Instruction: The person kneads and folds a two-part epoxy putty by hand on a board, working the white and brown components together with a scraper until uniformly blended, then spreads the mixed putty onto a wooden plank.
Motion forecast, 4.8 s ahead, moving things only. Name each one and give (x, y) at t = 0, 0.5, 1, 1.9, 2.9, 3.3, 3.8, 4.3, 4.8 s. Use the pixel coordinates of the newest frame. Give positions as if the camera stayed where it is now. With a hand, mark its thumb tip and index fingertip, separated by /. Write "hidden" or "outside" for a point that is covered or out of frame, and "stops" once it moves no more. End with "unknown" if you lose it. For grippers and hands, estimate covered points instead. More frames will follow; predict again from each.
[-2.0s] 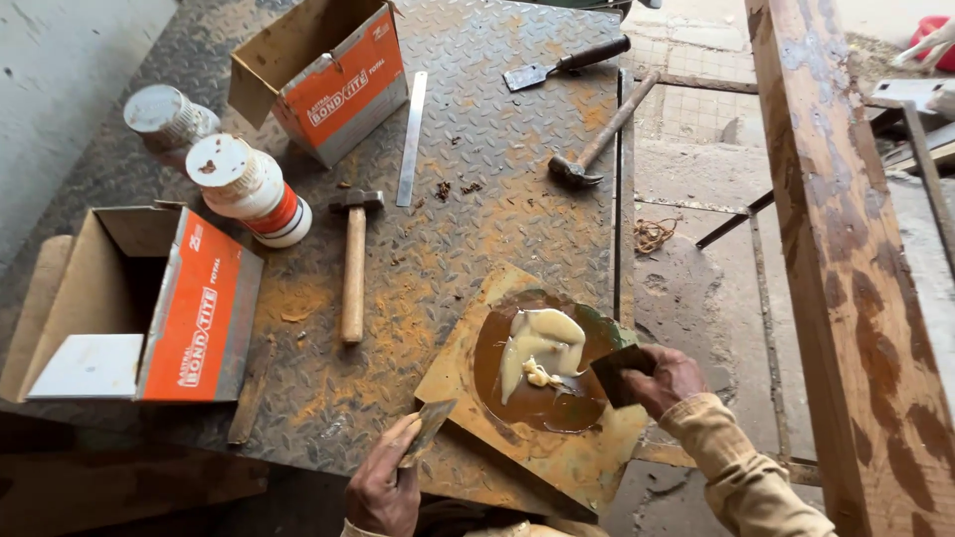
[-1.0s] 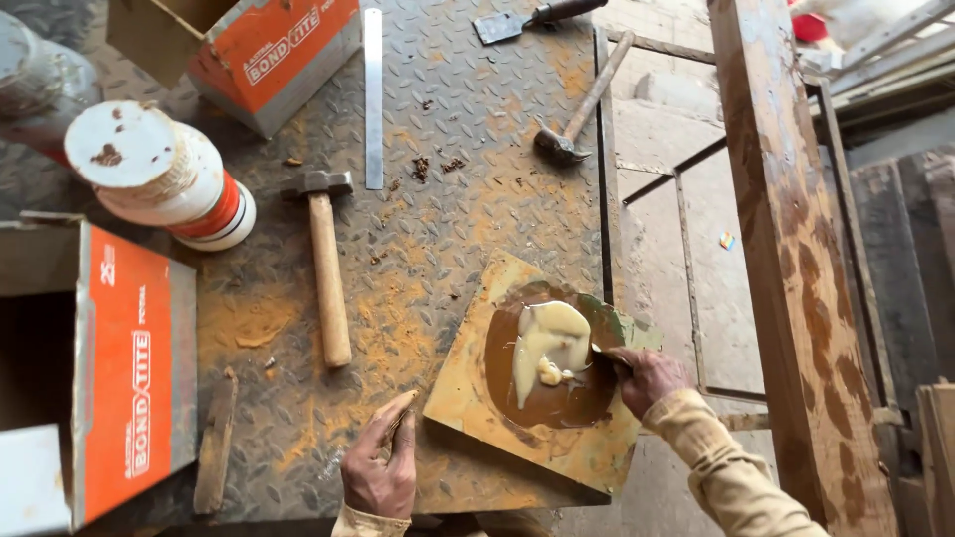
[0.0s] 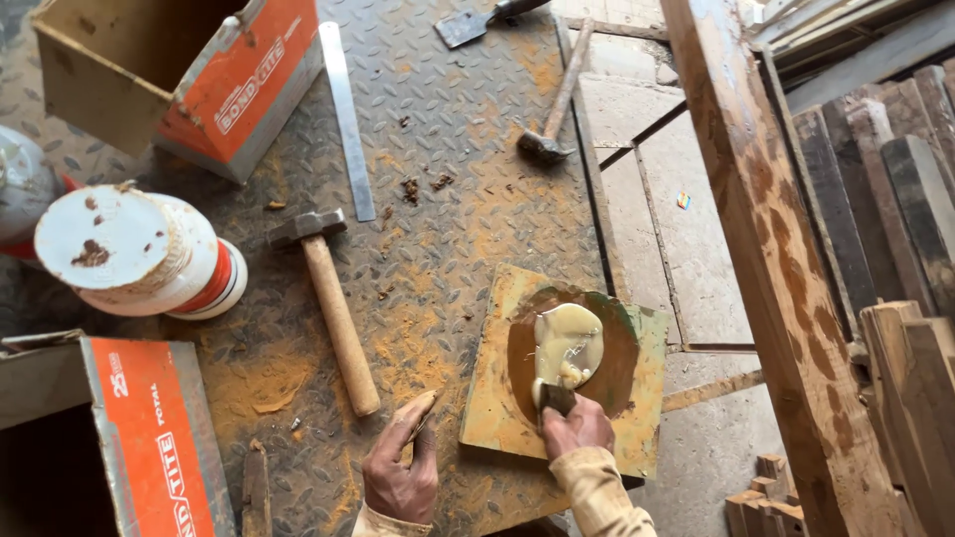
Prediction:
flat metal scraper blade: (422, 413) (537, 398) (574, 373) (626, 378) (402, 445) (417, 425) (433, 431) (458, 453) (609, 422)
flat metal scraper blade: (557, 400) (570, 359) (593, 385) (627, 373) (527, 309) (516, 330) (524, 394) (578, 439) (596, 332)
blob of epoxy putty: (567, 349) (567, 322) (574, 329) (574, 329) (558, 356) (555, 370) (568, 333) (579, 351) (570, 353)
left hand: (428, 425)/(425, 398) (509, 414)/(522, 382) (544, 387)/(555, 366) (595, 381)/(615, 362) (407, 461)/(409, 471) (420, 437)/(419, 461) (440, 442)/(438, 467) (458, 469)/(465, 480) (589, 454)/(588, 421)
right hand: (552, 413)/(554, 402) (584, 358)/(576, 357) (593, 373)/(581, 368) (631, 377)/(618, 366) (538, 303)/(522, 297) (538, 330)/(507, 329) (555, 399)/(523, 391) (598, 430)/(584, 438) (609, 337)/(601, 332)

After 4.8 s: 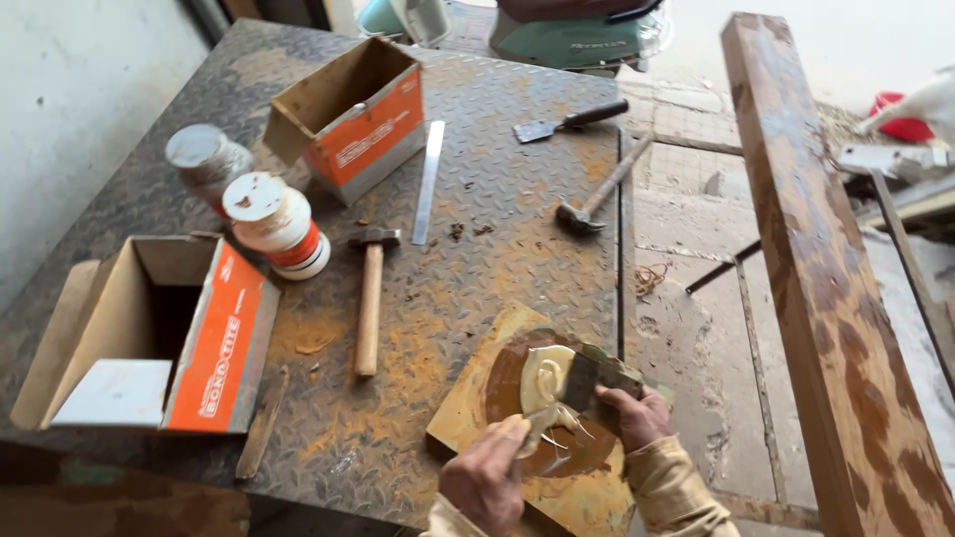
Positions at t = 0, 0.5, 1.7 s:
flat metal scraper blade: (537, 428) (569, 439) (509, 381)
flat metal scraper blade: (595, 383) (594, 409) (616, 417)
left hand: (509, 448)/(517, 419) (555, 456)/(562, 429) (498, 394)/(508, 378)
right hand: (606, 390)/(603, 386) (602, 414)/(605, 421) (618, 419)/(612, 405)

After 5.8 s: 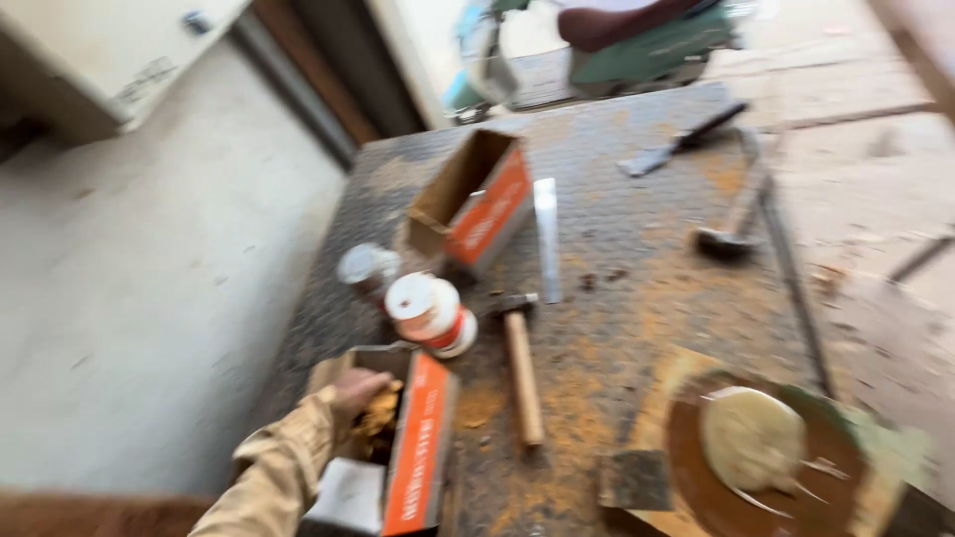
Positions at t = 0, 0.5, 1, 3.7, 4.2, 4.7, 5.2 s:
flat metal scraper blade: hidden outside outside (848, 515) (915, 526) (933, 523) outside
left hand: (389, 380)/(383, 398) (658, 373)/(647, 381) (725, 377)/(686, 361) unknown

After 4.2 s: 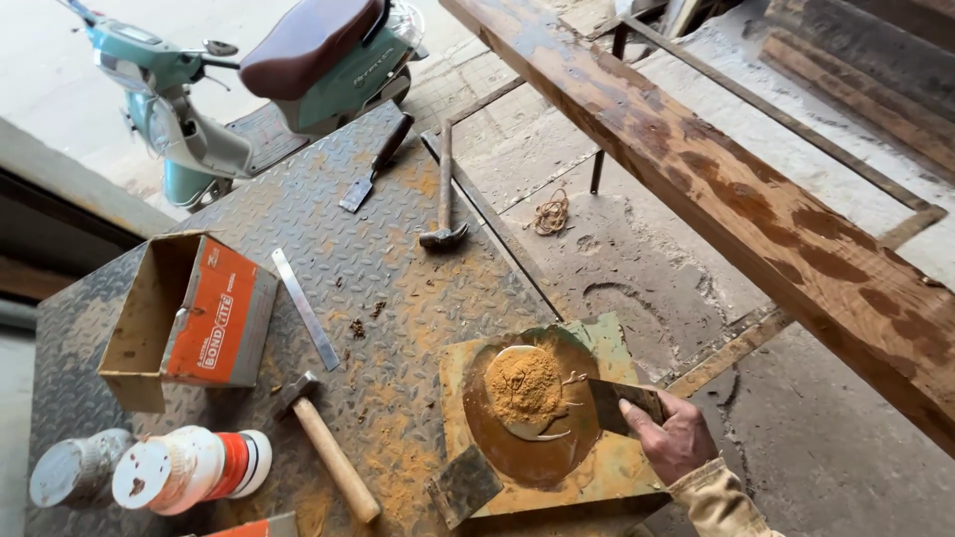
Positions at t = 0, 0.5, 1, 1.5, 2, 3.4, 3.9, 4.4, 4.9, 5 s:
flat metal scraper blade: (466, 485) (466, 485) (466, 485) (466, 485) (466, 485) (450, 492) (457, 506) (470, 519) (471, 525) (462, 528)
flat metal scraper blade: (624, 407) (634, 393) (678, 396) (651, 385) (656, 365) (550, 376) (561, 402) (550, 371) (555, 376) (556, 395)
blob of epoxy putty: (525, 389) (525, 389) (525, 389) (525, 389) (525, 389) (503, 401) (509, 403) (520, 418) stops
right hand: (627, 409)/(624, 405) (639, 394)/(637, 397) (684, 399)/(681, 393) (653, 378)/(649, 376) (653, 356)/(654, 356) (576, 388)/(561, 386) (579, 401)/(556, 396) (576, 375)/(557, 376) (579, 380)/(560, 375) (580, 396)/(557, 390)

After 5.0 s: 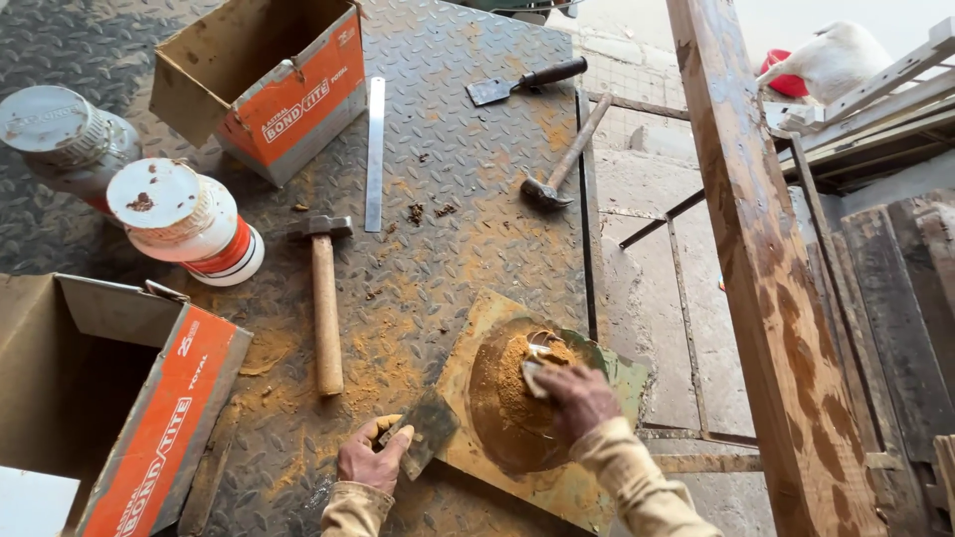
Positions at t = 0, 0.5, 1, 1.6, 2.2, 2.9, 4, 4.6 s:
flat metal scraper blade: (424, 433) (402, 420) (395, 427) (396, 428) (391, 435) (393, 433) (396, 431) (399, 426)
flat metal scraper blade: (536, 377) (536, 390) (548, 387) (525, 407) (530, 375) (522, 390) (548, 335) (536, 401)
left hand: (406, 432)/(401, 426) (388, 415)/(383, 418) (382, 415)/(378, 418) (382, 418)/(376, 423) (378, 423)/(372, 427) (377, 422)/(370, 423) (381, 421)/(373, 422) (385, 415)/(381, 420)
right hand: (556, 392)/(539, 374) (551, 403)/(536, 383) (572, 390)/(553, 374) (537, 410)/(528, 393) (545, 387)/(528, 370) (543, 395)/(521, 379) (563, 346)/(547, 330) (553, 411)/(535, 395)

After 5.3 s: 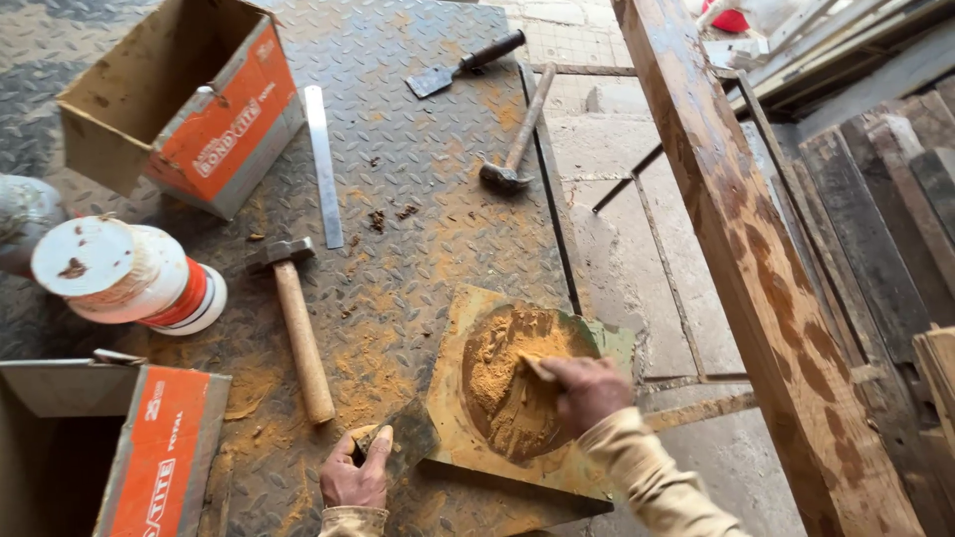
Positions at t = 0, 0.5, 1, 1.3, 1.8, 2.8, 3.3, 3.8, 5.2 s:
flat metal scraper blade: (403, 437) (392, 432) (382, 428) (399, 436) (398, 443) (401, 449) (398, 448) (392, 452) (404, 439)
flat metal scraper blade: (537, 370) (510, 377) (507, 420) (524, 403) (525, 409) (532, 365) (502, 366) (506, 402) (591, 411)
blob of epoxy putty: (518, 380) (514, 358) (508, 378) (521, 384) (525, 385) (522, 391) (523, 393) (528, 390) (536, 400)
right hand: (549, 384)/(541, 368) (507, 402)/(511, 384) (512, 438)/(508, 413) (534, 410)/(526, 391) (530, 412)/(518, 392) (546, 379)/(532, 366) (525, 384)/(508, 370) (516, 411)/(504, 391) (591, 416)/(581, 410)

